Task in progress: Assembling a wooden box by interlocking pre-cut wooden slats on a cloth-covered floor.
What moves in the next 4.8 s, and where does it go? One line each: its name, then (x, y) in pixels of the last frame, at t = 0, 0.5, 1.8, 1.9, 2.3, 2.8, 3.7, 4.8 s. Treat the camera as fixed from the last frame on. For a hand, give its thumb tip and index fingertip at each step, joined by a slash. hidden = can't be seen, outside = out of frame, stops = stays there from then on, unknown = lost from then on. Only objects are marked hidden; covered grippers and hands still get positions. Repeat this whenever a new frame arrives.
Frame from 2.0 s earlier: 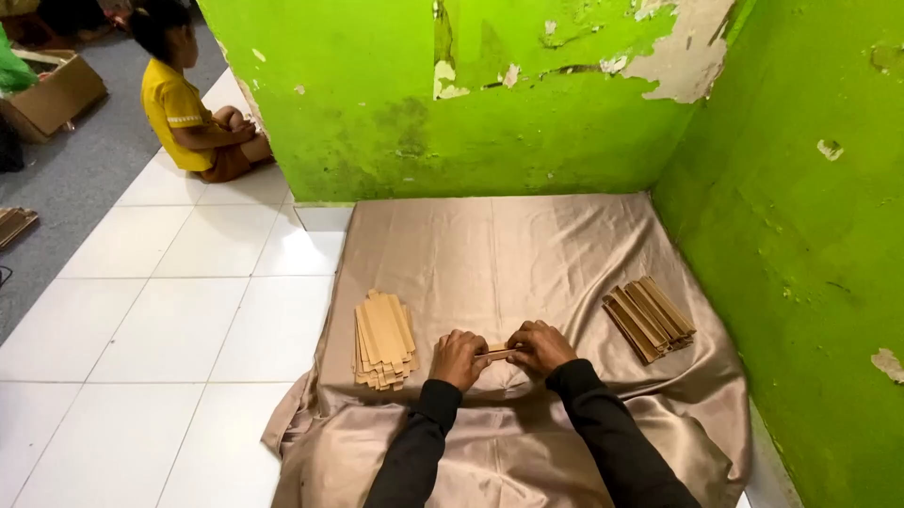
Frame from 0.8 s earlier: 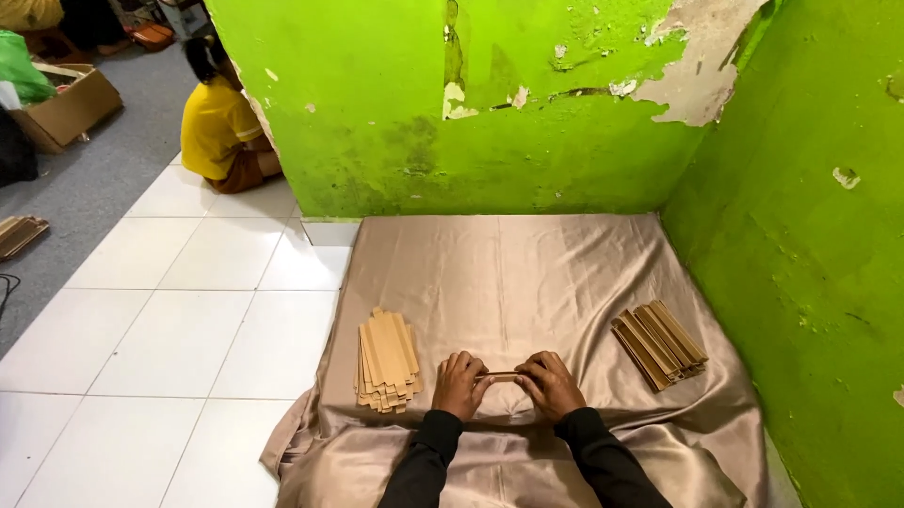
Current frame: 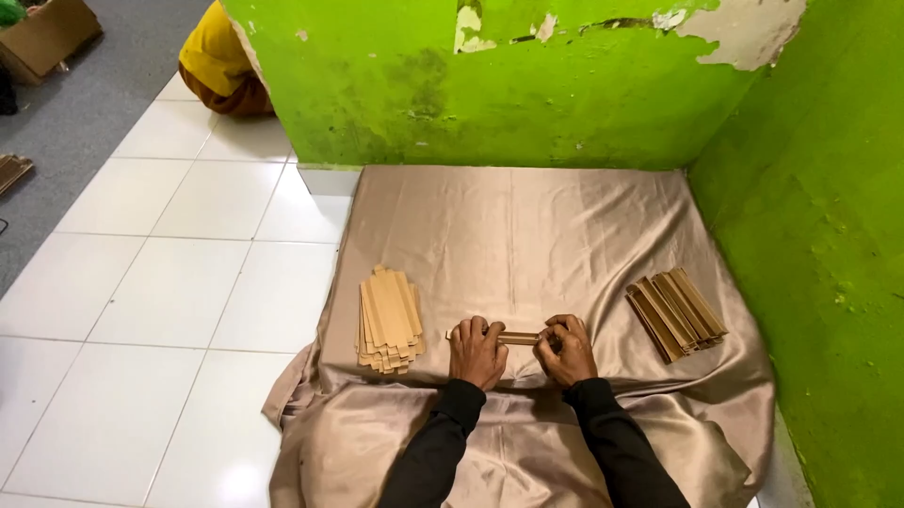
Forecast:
brown cardboard box blank: (508, 337) (511, 336) (508, 335) (508, 334) (504, 333) (504, 334) (492, 321) (506, 334)
right hand: (542, 338)/(545, 341) (538, 340)/(538, 333) (543, 335)/(548, 324) (540, 335)/(545, 322) (533, 329)/(535, 316) (529, 330)/(529, 326) (491, 352)/(499, 319) (532, 337)/(531, 334)

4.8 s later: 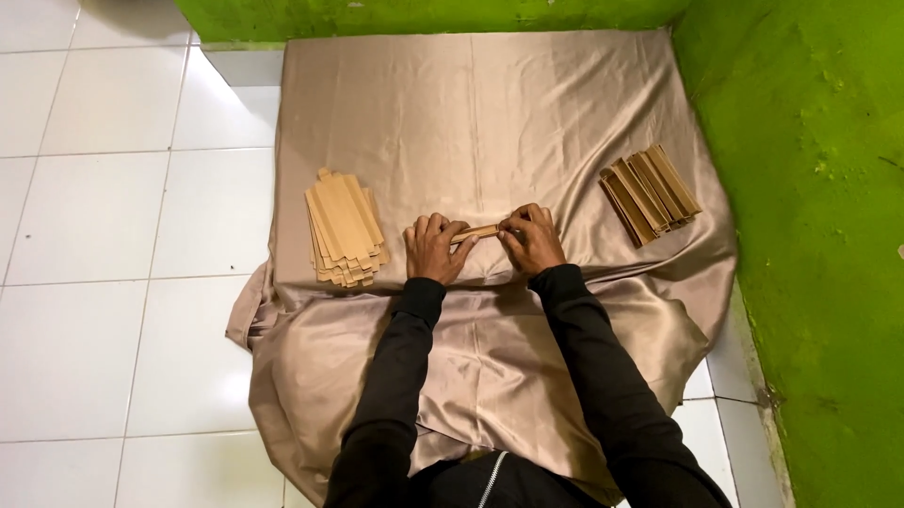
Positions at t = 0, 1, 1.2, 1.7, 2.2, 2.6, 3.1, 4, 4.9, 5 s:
brown cardboard box blank: (345, 214) (345, 214) (345, 214) (345, 214) (345, 214) (345, 214) (345, 214) (345, 207) (338, 204) (328, 182)
left hand: (475, 240)/(464, 232) (470, 240)/(466, 238) (468, 242)/(465, 238) (466, 245)/(458, 226) (451, 248)/(454, 237) (458, 248)/(458, 240) (444, 251)/(449, 239) (392, 229)/(363, 206) (348, 221)/(348, 231) (303, 208)/(316, 221)
right hand: (502, 234)/(502, 230) (493, 226)/(499, 211) (488, 226)/(491, 214) (499, 242)/(495, 225) (503, 245)/(499, 232) (482, 245)/(480, 233) (493, 253)/(492, 234) (551, 260)/(555, 258) (523, 278)/(522, 274) (524, 278)/(524, 276)

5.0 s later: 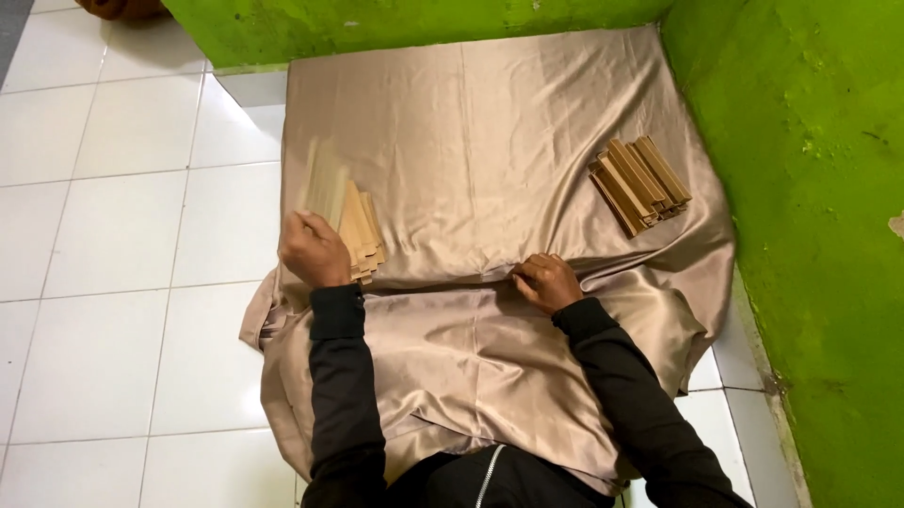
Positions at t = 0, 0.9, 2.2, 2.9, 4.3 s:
brown cardboard box blank: (323, 190) (462, 236) (466, 242) (472, 234) (462, 227)
left hand: (297, 215)/(311, 227) (416, 216)/(424, 227) (422, 221)/(448, 217) (457, 228)/(441, 205) (451, 239)/(454, 230)
right hand: (516, 275)/(516, 273) (500, 217)/(497, 219) (500, 209)/(476, 213) (492, 224)/(508, 202) (485, 239)/(479, 232)

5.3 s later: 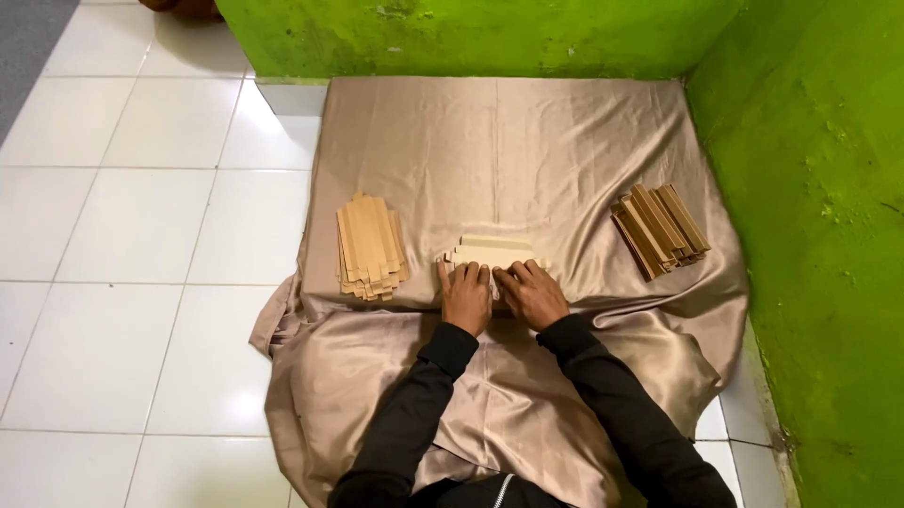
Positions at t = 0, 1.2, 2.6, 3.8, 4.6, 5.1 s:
left hand: (489, 289)/(484, 271) (473, 277)/(471, 272) (466, 258)/(463, 260) (482, 279)/(474, 264) (487, 264)/(504, 251) (475, 256)/(479, 244)
right hand: (505, 288)/(494, 272) (509, 277)/(511, 269) (512, 260)/(516, 259) (499, 277)/(487, 258) (514, 292)/(508, 274) (505, 265)/(513, 265)

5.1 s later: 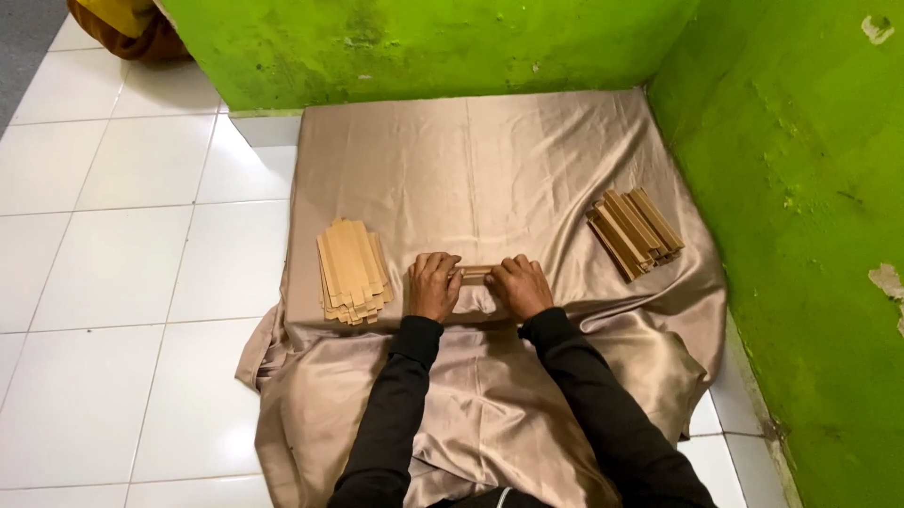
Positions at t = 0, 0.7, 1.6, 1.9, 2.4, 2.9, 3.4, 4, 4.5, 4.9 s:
left hand: (457, 272)/(460, 260) (459, 283)/(461, 278) (445, 282)/(434, 273) (440, 280)/(430, 272) (458, 290)/(446, 275) (453, 297)/(459, 292) (449, 310)/(458, 283) (458, 309)/(463, 293) (461, 306)/(463, 277) (459, 272)/(459, 261)
right hand: (488, 278)/(495, 278) (472, 279)/(472, 275) (492, 276)/(515, 261) (510, 273)/(521, 257) (472, 298)/(455, 282) (480, 308)/(463, 283) (476, 314)/(481, 290) (479, 308)/(481, 294) (479, 304)/(476, 277) (474, 269)/(471, 251)

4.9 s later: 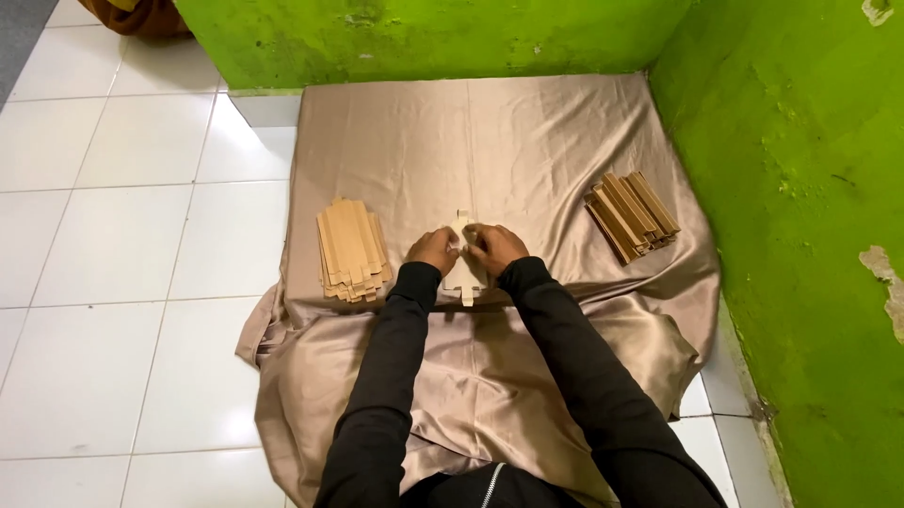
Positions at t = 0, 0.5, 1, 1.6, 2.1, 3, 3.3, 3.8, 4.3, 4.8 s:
left hand: (455, 251)/(455, 240) (458, 249)/(452, 217) (455, 252)/(452, 229) (457, 252)/(459, 233) (463, 263)/(455, 235) (470, 287)/(456, 239) (469, 284)/(456, 239) (467, 275)/(456, 236) (466, 259)/(450, 236) (442, 247)/(419, 235)
right hand: (470, 249)/(467, 231) (467, 240)/(468, 218) (467, 241)/(471, 231) (465, 257)/(466, 241) (468, 322)/(461, 258) (463, 279)/(464, 260) (467, 289)/(465, 265) (472, 277)/(467, 264) (470, 280)/(468, 261) (479, 257)/(498, 229)

